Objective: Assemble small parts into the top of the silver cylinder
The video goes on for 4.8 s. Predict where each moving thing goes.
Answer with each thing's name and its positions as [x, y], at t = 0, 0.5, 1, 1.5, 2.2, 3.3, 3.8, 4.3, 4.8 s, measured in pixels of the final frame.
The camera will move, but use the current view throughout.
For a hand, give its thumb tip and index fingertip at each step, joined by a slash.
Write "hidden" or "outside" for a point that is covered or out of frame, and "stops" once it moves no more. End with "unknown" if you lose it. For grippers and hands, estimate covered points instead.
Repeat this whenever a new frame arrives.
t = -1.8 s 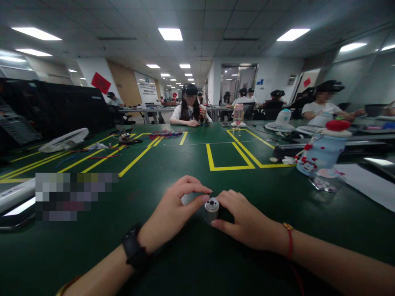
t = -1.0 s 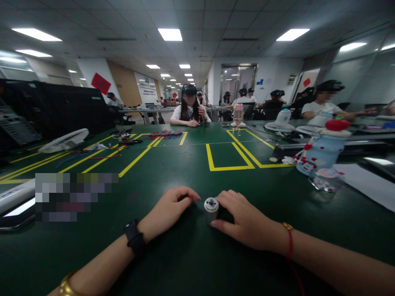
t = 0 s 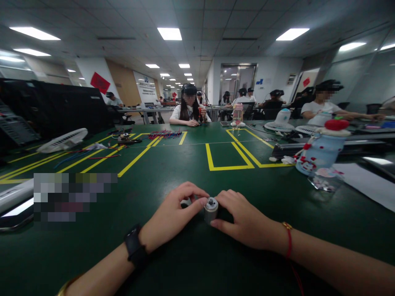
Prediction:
small metal nut: [210, 201] [205, 195] [201, 217] [200, 218] [200, 219] [211, 198] [211, 199] stops
left hand: [206, 198]/[210, 199] [203, 195]/[206, 198] [201, 219]/[204, 217] [194, 194]/[195, 202] [200, 224]/[200, 217] [206, 198]/[214, 197] [206, 199]/[212, 200] [196, 193]/[203, 195] [196, 199]/[201, 201]

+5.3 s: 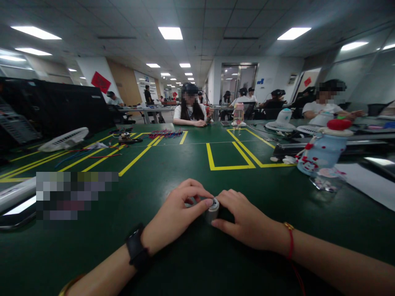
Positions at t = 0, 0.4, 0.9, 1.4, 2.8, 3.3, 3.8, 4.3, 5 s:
small metal nut: [213, 200] [203, 199] [202, 218] [202, 219] [202, 220] [207, 195] [213, 200] stops
left hand: [211, 199]/[216, 200] [201, 198]/[203, 200] [203, 220]/[206, 217] [194, 199]/[199, 200] [204, 223]/[204, 218] [206, 197]/[209, 194] [211, 200]/[220, 199] [196, 187]/[201, 184] [189, 186]/[194, 185]

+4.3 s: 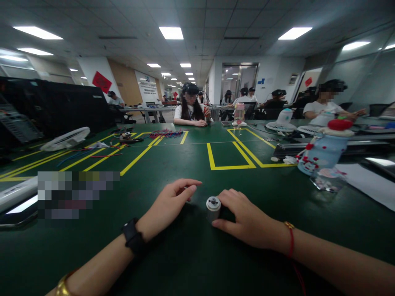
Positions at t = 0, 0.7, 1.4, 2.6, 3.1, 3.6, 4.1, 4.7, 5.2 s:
small metal nut: [214, 201] [214, 201] [214, 199] [204, 219] stops
left hand: [197, 186]/[202, 183] [191, 186]/[195, 185] [212, 197]/[215, 199] [205, 219]/[207, 220] [186, 181]/[187, 186] stops

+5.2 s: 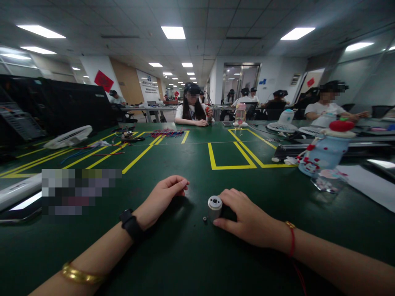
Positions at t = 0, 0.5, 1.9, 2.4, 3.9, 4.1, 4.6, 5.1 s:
small metal nut: [205, 220] [205, 218] [215, 200] [215, 200] [209, 193] [205, 204] [205, 215] [203, 216]
left hand: [187, 181]/[190, 184] [206, 224]/[207, 216] [193, 186]/[199, 185] [195, 188]/[199, 187] [207, 194]/[211, 195] [204, 205]/[207, 207] [205, 217]/[209, 215] [188, 181]/[192, 185]

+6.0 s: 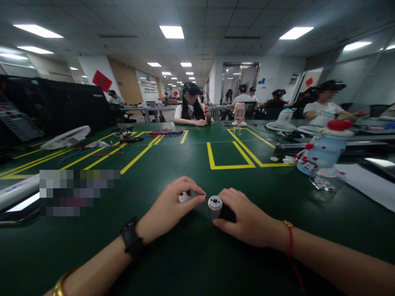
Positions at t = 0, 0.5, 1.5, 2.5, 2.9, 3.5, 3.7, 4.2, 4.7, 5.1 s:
small metal nut: [205, 197] [215, 197] [216, 200] [214, 200] [214, 200] [215, 198] [213, 193] [204, 208] [204, 214] [204, 215]
left hand: [204, 198]/[206, 198] [210, 198]/[217, 197] [211, 199]/[218, 199] [184, 179]/[188, 180] [187, 182]/[191, 183] [213, 198]/[217, 199] [212, 193]/[213, 194] [203, 207]/[204, 207] [203, 213]/[207, 213] [186, 181]/[189, 181]

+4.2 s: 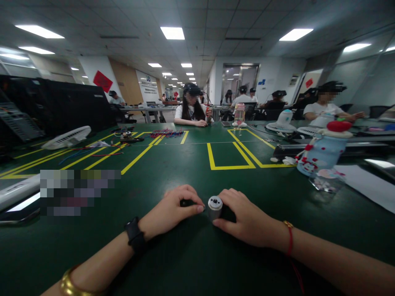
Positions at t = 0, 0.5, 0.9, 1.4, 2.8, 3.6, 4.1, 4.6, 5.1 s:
small metal nut: [204, 208] [204, 214] [204, 215] [204, 215] [204, 215] [216, 196] [216, 200] stops
left hand: [204, 207]/[204, 208] [204, 214]/[208, 213] [186, 181]/[190, 182] [180, 177]/[183, 176] [200, 219]/[204, 209] [213, 197]/[221, 194] [199, 189]/[205, 185] [187, 184]/[191, 180] [191, 188]/[195, 185]

